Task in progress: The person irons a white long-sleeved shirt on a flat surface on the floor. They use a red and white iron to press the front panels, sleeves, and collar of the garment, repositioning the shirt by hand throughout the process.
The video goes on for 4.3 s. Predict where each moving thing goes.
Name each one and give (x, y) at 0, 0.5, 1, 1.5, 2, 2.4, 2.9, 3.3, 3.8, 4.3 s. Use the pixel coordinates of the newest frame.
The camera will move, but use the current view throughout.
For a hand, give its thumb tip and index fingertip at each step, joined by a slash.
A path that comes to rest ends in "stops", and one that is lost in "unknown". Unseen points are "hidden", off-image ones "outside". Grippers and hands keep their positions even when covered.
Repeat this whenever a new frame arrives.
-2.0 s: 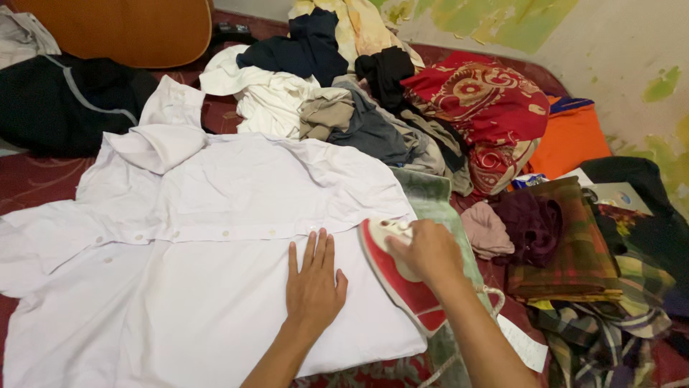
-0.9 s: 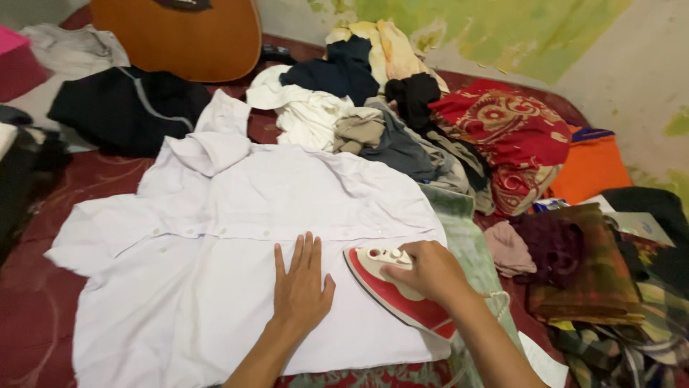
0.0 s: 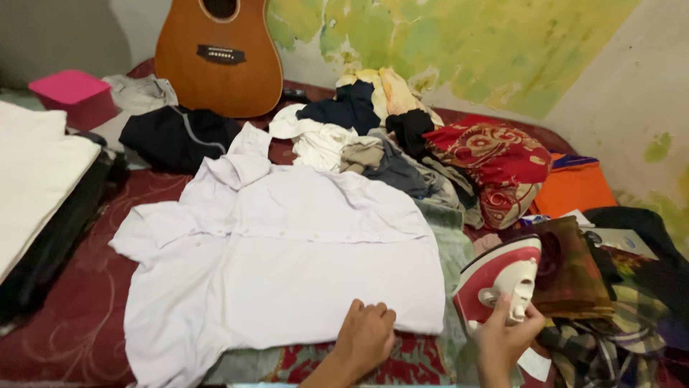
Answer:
white button-up shirt: (282, 253) (281, 260) (286, 248) (281, 237) (268, 254) (269, 282) (256, 299) (268, 288) (262, 286) (259, 282)
left hand: (390, 333)/(387, 329) (380, 340)/(381, 325) (184, 355)/(193, 323) (156, 322)/(154, 305) (106, 354)/(119, 334) (81, 356)/(86, 342) (194, 298)/(191, 281) (287, 210)/(293, 202) (306, 195)/(309, 183) (382, 283)/(383, 255)

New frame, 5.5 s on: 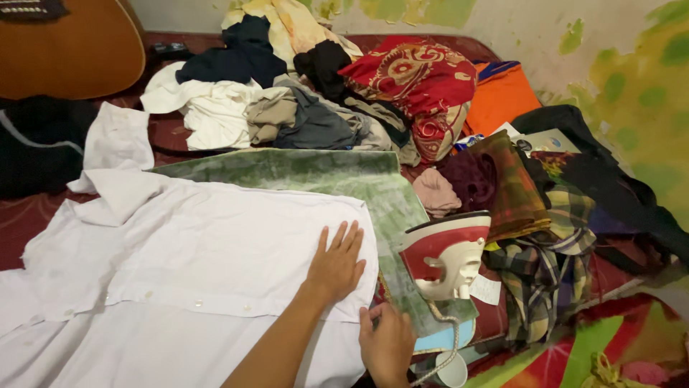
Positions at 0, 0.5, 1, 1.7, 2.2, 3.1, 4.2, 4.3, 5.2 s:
red and white iron: (448, 257) (448, 257) (431, 232) (352, 227) (336, 227) (336, 290) (319, 280) (320, 284) (351, 283)
white button-up shirt: (188, 286) (176, 302) stops
left hand: (363, 263)/(361, 231) (379, 258)/(364, 219) (319, 226)/(325, 213) (269, 221)/(255, 193) (261, 220)/(251, 194) (244, 263)/(238, 233) (228, 276)/(226, 245) stops
right hand: (363, 308)/(374, 319) (413, 309)/(437, 320) (435, 243)/(456, 239) (335, 199)/(359, 191) (319, 202)/(341, 191) (325, 293)/(341, 269) (301, 285)/(315, 257) (303, 293)/(318, 262) (338, 292)/(349, 260)

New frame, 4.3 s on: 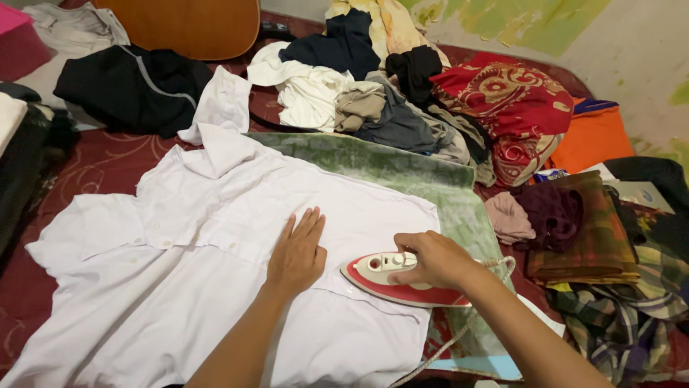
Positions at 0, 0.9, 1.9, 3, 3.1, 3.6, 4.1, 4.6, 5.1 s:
red and white iron: (404, 278) (433, 285) (418, 284) (398, 215) (389, 213) (368, 225) (390, 206) (348, 243) (357, 233)
left hand: (317, 247)/(320, 217) (318, 247)/(321, 218) (317, 242)/(320, 214) (323, 188)/(320, 164) (320, 188)/(317, 164) (311, 184)/(315, 160) (308, 183)/(313, 161) (305, 184)/(310, 163) (299, 182)/(304, 164)
right hand: (393, 281)/(409, 256) (426, 290)/(440, 263) (407, 285)/(419, 257) (384, 189)/(407, 180) (373, 194)/(392, 180) (354, 220)/(369, 197) (368, 184)/(390, 162) (336, 243)/(350, 220) (342, 228)/(359, 208)

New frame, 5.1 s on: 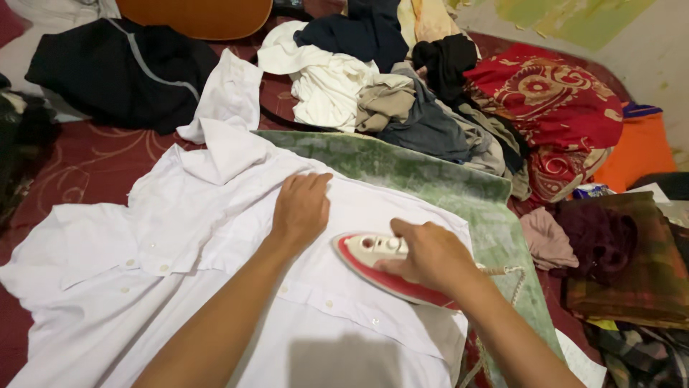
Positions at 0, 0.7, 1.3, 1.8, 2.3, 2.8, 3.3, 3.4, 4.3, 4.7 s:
red and white iron: (393, 267) (435, 237) (417, 301) (481, 351) (477, 330) (467, 335) (442, 365) (467, 372) (495, 299) (487, 264)
left hand: (322, 200)/(330, 179) (323, 203)/(332, 180) (331, 220)/(337, 192) (366, 301)/(367, 259) (355, 308)/(359, 272) (348, 308)/(354, 272) (345, 308)/(353, 273) (348, 308)/(354, 273) outside/(458, 365) (448, 379)/(446, 328)
right hand: (379, 267)/(400, 241) (419, 217)/(442, 190) (411, 304)/(423, 269) (471, 360)/(486, 322) (469, 347)/(478, 307) (460, 348)/(469, 308) outside/(446, 340) outside/(458, 340) (485, 271)/(511, 264) (481, 227)/(505, 232)

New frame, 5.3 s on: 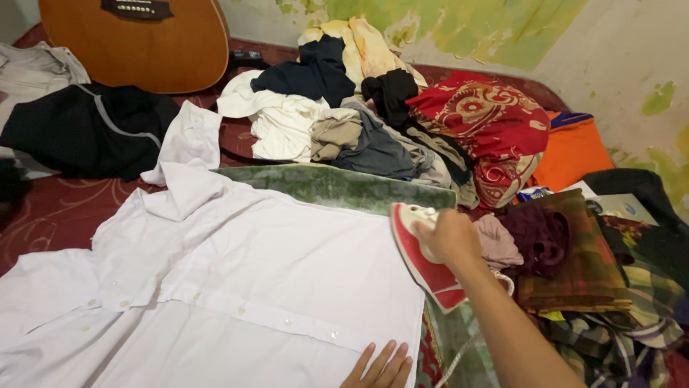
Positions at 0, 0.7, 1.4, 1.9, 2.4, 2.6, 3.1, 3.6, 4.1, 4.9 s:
red and white iron: (428, 253) (385, 305) (322, 303) (319, 303) (337, 275) (332, 271) (340, 278) (483, 258) (509, 290) (513, 288)
white button-up shirt: (213, 300) (213, 300) (213, 300) (213, 300) (213, 300) (213, 300) (213, 300) (213, 300) (231, 315) (218, 319)
left hand: (402, 379)/(403, 359) (281, 344)/(278, 322) (239, 332)/(226, 295) (238, 334)/(228, 298) (236, 334)/(223, 297) (237, 334)/(221, 297) (246, 333)/(224, 294) outside/(383, 354) (435, 385)/(433, 386) outside/(416, 384)
right hand: (414, 229)/(438, 231) (370, 296)/(387, 274) (334, 326)/(312, 299) (332, 322)/(308, 304) (335, 288)/(323, 262) (315, 271)/(329, 247) (323, 266)/(344, 244) (495, 258)/(510, 269) (511, 324)/(533, 321) (402, 250)/(403, 234)

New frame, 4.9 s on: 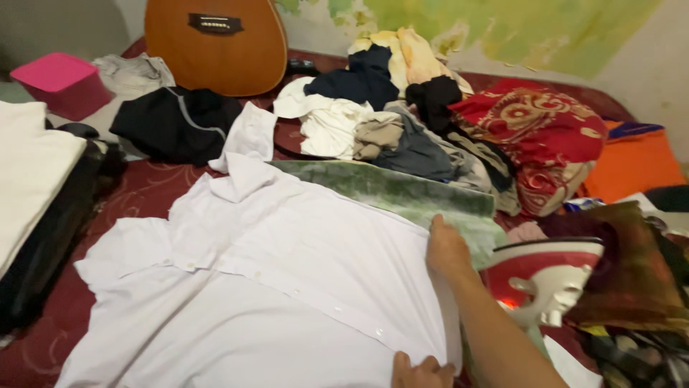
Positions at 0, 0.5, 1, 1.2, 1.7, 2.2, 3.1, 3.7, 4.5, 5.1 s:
red and white iron: (544, 280) (544, 280) (544, 280) (544, 280) (549, 275) (400, 284) (351, 268) (388, 231) (365, 250) (372, 245)
left hand: (440, 363)/(437, 357) (416, 345)/(411, 326) (418, 328)/(411, 293) (432, 326)/(419, 278) (458, 351)/(451, 299) (309, 248)/(307, 216) (284, 251)/(282, 218) (283, 252)/(277, 216) (272, 245)/(262, 210) (276, 246)/(264, 214)
right hand: (434, 234)/(436, 220) (441, 227)/(444, 223) (474, 284)/(483, 294) (531, 297)/(590, 325) (562, 283)/(597, 292) (387, 274)/(398, 246) (350, 277)/(328, 262) (367, 216)/(379, 193) (344, 242)/(350, 215) (350, 228)/(365, 206)

